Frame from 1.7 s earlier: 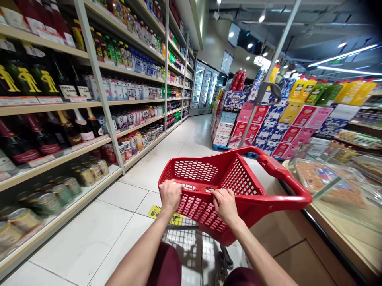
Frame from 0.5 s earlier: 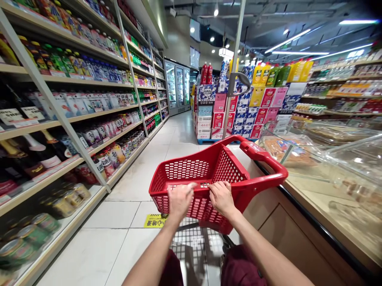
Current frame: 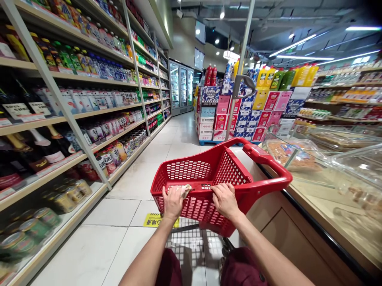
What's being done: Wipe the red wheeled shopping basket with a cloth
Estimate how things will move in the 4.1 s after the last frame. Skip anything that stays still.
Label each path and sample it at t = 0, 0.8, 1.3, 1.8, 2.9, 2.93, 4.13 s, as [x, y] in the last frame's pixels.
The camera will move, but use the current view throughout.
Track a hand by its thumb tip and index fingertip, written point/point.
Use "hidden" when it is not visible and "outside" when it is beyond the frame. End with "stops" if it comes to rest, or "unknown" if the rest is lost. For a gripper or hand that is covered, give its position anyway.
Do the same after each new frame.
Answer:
red wheeled shopping basket: [206, 187] [206, 184] [205, 184] [205, 183] [205, 182] [205, 182] [201, 178]
small whitish cloth: [186, 191] [188, 189] [170, 189] [180, 189] [173, 186] [177, 187] [197, 182]
left hand: [175, 194]/[177, 189] [176, 194]/[180, 187] [170, 193]/[174, 186] [177, 192]/[179, 185] [175, 191]/[178, 184] [177, 191]/[180, 184] [189, 196]/[189, 181]
right hand: [214, 193]/[209, 188] [214, 191]/[209, 187] [213, 191]/[209, 186] [210, 194]/[206, 187] [214, 195]/[209, 186] [214, 195]/[209, 186] [192, 194]/[188, 185]

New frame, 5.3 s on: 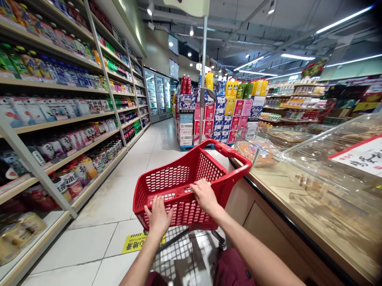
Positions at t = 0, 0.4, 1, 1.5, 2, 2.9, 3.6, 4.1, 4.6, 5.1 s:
red wheeled shopping basket: [183, 191] [183, 191] [183, 191] [184, 190] [185, 191] [186, 191] [185, 191] [186, 191] [184, 187] [189, 184]
small whitish cloth: [195, 186] [217, 172] [211, 179] [215, 176] [223, 175] [217, 177] [205, 184] [210, 182] [199, 183] hidden
left hand: [168, 207]/[164, 198] [168, 207]/[164, 199] [167, 208]/[163, 199] [167, 211]/[164, 198] [168, 211]/[164, 198] [168, 213]/[163, 198] [167, 215]/[164, 198] [167, 216]/[164, 198] [168, 217]/[165, 203] [184, 228]/[181, 208]
right hand: [198, 188]/[195, 184] [214, 177]/[212, 176] [214, 182]/[210, 177] [216, 179]/[214, 174] [219, 178]/[216, 172] [215, 181]/[212, 175] [203, 187]/[199, 182] [211, 185]/[207, 179] [199, 187]/[193, 182] [199, 202]/[192, 197]

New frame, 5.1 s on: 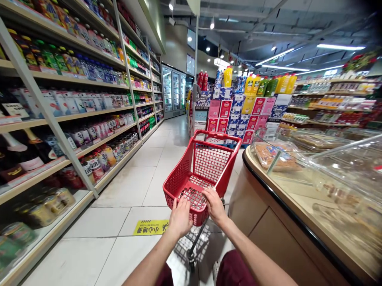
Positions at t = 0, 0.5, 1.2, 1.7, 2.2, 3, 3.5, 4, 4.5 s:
red wheeled shopping basket: [199, 180] [205, 178] stops
small whitish cloth: hidden hidden [210, 199] [228, 200] [221, 200] [227, 201] [210, 198] [217, 204] [221, 214]
left hand: [192, 220]/[190, 202] [187, 211]/[190, 198] [188, 211]/[195, 196] [192, 214]/[196, 196] [193, 216]/[195, 196] [193, 215]/[196, 196] [194, 216]/[196, 196] [193, 215]/[196, 195] [196, 217]/[199, 197]
right hand: [208, 198]/[202, 192] [208, 202]/[202, 194] [214, 203]/[210, 197] [226, 203]/[223, 194] [223, 204]/[219, 195] [227, 203]/[222, 193] [215, 207]/[211, 198] [218, 215]/[213, 208] [228, 217]/[223, 216]

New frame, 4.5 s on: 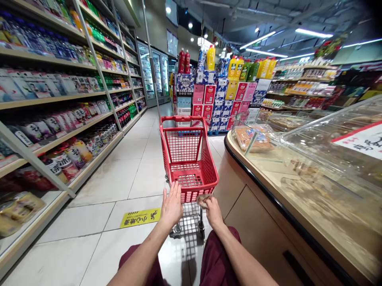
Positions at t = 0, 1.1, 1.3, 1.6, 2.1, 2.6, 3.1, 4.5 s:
small whitish cloth: [203, 199] [200, 185] [198, 185] [196, 187] [209, 182] [192, 185] [203, 182] [197, 180]
left hand: [178, 204]/[180, 185] [179, 206]/[180, 186] [177, 206]/[180, 186] [180, 206]/[181, 186] [178, 207]/[181, 186] [193, 213]/[193, 193] unknown
right hand: [209, 201]/[204, 200] [204, 189]/[199, 183] [203, 190]/[197, 185] [196, 191]/[190, 185] [207, 186]/[201, 179] [199, 190]/[192, 184] [203, 189]/[199, 181] [199, 188]/[195, 179]

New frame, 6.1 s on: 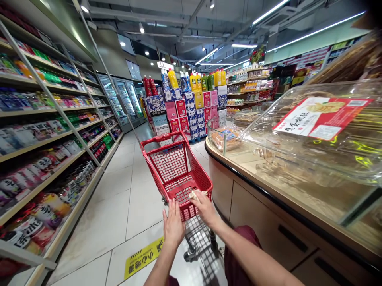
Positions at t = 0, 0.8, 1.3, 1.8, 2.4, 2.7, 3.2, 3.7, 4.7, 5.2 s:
small whitish cloth: [193, 195] [185, 200] [206, 189] [200, 191] [202, 194] [192, 196] [190, 199] [206, 189] [194, 196] [192, 195]
right hand: [199, 201]/[193, 197] [190, 203]/[186, 198] [199, 195]/[196, 191] [202, 195]/[196, 191] [201, 193]/[195, 188] [192, 204]/[187, 200] [196, 204]/[188, 199] [205, 194]/[199, 189] [195, 203]/[189, 199] [193, 204]/[186, 198]

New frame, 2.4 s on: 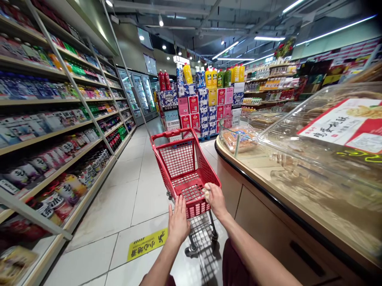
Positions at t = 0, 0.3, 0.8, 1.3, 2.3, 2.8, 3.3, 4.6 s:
red wheeled shopping basket: [185, 173] [185, 172] [185, 173] [185, 173] [185, 173] [185, 172] [184, 175] [176, 182]
small whitish cloth: [207, 193] [196, 194] [194, 196] [212, 189] [198, 194] [196, 194] [207, 193] [220, 181]
left hand: [184, 221]/[184, 199] [184, 220]/[185, 199] [185, 220]/[185, 200] [184, 220]/[185, 199] [184, 220]/[184, 199] [185, 220]/[185, 200] [184, 220]/[184, 200] [195, 201]/[192, 190]
right hand: [205, 192]/[201, 186] [195, 201]/[191, 197] [199, 203]/[192, 197] [210, 193]/[204, 188] [199, 201]/[193, 197] [196, 202]/[190, 195] [211, 194]/[204, 192] [227, 188]/[221, 183]

